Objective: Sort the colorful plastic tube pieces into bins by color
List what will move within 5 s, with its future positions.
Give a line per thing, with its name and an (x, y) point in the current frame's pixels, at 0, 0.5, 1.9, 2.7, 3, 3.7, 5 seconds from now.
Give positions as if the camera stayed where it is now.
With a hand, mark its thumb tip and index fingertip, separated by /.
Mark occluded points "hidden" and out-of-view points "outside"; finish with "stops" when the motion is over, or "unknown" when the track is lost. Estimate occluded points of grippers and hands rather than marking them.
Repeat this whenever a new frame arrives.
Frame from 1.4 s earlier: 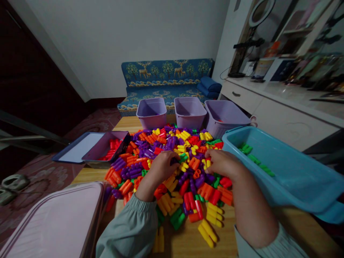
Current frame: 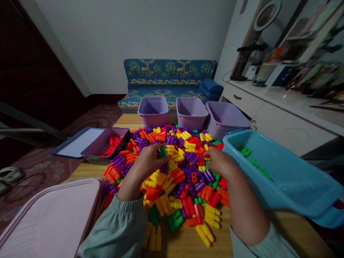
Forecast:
green tube piece: (162, 152) (160, 154) (168, 155) (185, 141) (232, 130) hidden hidden
green tube piece: hidden hidden (183, 151) (190, 145) (241, 135) hidden hidden
left hand: (166, 158)/(166, 148) (162, 160)/(163, 148) (172, 161)/(173, 150) (169, 153)/(171, 137) (157, 155)/(158, 155) (158, 155)/(160, 151) (158, 161)/(158, 154)
right hand: (212, 164)/(203, 157) (204, 168)/(204, 162) (180, 153)/(181, 152) (179, 146)/(181, 145) (233, 127)/(228, 134) (239, 133)/(234, 133) (180, 167)/(172, 154)

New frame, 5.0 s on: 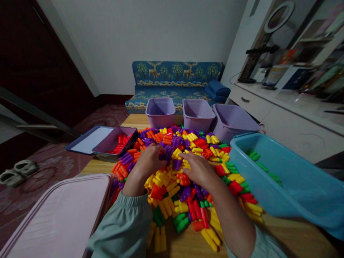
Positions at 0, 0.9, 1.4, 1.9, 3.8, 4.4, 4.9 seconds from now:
purple tube piece: hidden hidden hidden (183, 159) (158, 127) hidden hidden
left hand: (165, 161)/(165, 154) (159, 147)/(162, 140) (172, 156)/(179, 149) (172, 160)/(178, 153) (154, 122)/(156, 119) unknown
right hand: (186, 168)/(179, 155) (181, 166)/(169, 165) (181, 158)/(180, 157) (182, 161)/(180, 157) (182, 155)/(182, 150) (181, 156)/(181, 151) (181, 156)/(180, 153)

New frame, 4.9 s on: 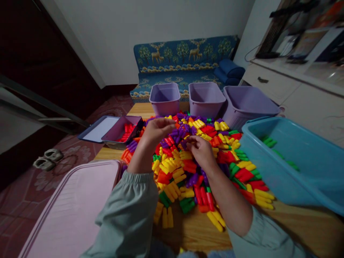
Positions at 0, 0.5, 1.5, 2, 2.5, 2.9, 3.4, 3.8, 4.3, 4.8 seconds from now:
red tube piece: (170, 142) (170, 142) (163, 137) (128, 130) hidden hidden hidden hidden hidden hidden
left hand: (177, 129)/(178, 125) (165, 151)/(168, 148) (164, 133)/(163, 132) (121, 130)/(125, 127) (157, 138)/(158, 136) (164, 148)/(168, 139) (174, 145)/(172, 139) (172, 132)/(172, 142) (181, 136)/(181, 146) (178, 133)/(181, 142)
right hand: (187, 143)/(186, 140) (186, 143)/(185, 141) (187, 145)/(185, 142) (187, 145)/(184, 143) (187, 145)/(184, 143) (185, 146)/(182, 142) (185, 150)/(179, 143) (189, 137)/(191, 138) (183, 140)/(184, 135) (181, 144)/(183, 134)

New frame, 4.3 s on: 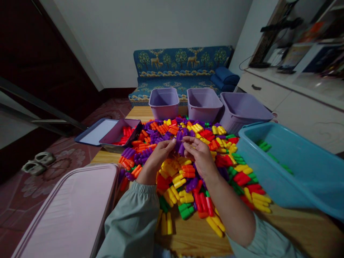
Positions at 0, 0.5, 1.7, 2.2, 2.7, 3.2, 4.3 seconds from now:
bunch of purple tube pieces: (179, 145) (179, 143) (175, 141) (171, 140) (163, 141) (171, 143) (180, 144)
left hand: (180, 140)/(180, 150) (178, 137)/(180, 145) (170, 133)/(175, 134) (163, 129)/(180, 135) (168, 140)/(167, 135) (170, 149)/(175, 138) (182, 137)/(185, 139)
right hand: (183, 144)/(183, 139) (180, 148)/(182, 138) (178, 150)/(182, 130) (174, 153)/(177, 127) (189, 147)/(185, 135) (181, 156)/(176, 146) (184, 144)/(184, 139)

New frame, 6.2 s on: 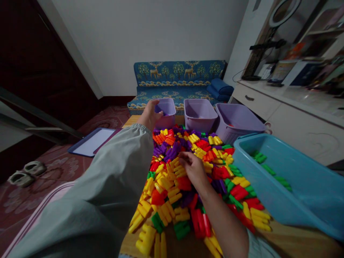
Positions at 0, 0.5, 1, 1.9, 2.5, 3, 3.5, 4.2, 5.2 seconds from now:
bunch of yellow tube pieces: hidden hidden hidden (181, 155) (188, 154) (182, 157) (179, 159) (182, 157) (199, 114)
left hand: (160, 102)/(160, 101) (181, 165)/(182, 159) (185, 178)/(185, 161) (185, 161)/(184, 159) (172, 153)/(171, 145) (176, 152)/(178, 147) (177, 152)/(177, 143) (171, 159)/(175, 155) (171, 157)/(171, 152)
right hand: (180, 159)/(179, 155) (184, 155)/(183, 150) (203, 165)/(198, 159) (185, 158)/(184, 146) (188, 155)/(189, 152) (180, 157)/(181, 155) (175, 162)/(176, 154) (179, 159)/(181, 155) (202, 110)/(204, 107)

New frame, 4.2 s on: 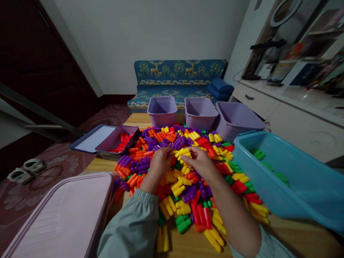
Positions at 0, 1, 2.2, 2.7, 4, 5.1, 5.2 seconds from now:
bunch of yellow tube pieces: (183, 153) (200, 112) hidden hidden hidden hidden hidden
orange tube piece: hidden hidden hidden (190, 162) (188, 157) (192, 156) (194, 155)
left hand: (172, 156)/(176, 151) (172, 154)/(172, 149) (172, 156)/(175, 149) (164, 154)/(164, 145) (171, 153)/(174, 152) (188, 184)/(194, 174) (190, 184)/(198, 177)
right hand: (180, 155)/(182, 152) (203, 108)/(205, 105) (189, 157)/(184, 145) (201, 157)/(199, 145) (193, 151)/(193, 142) (197, 158)/(194, 157) (198, 156)/(196, 157)

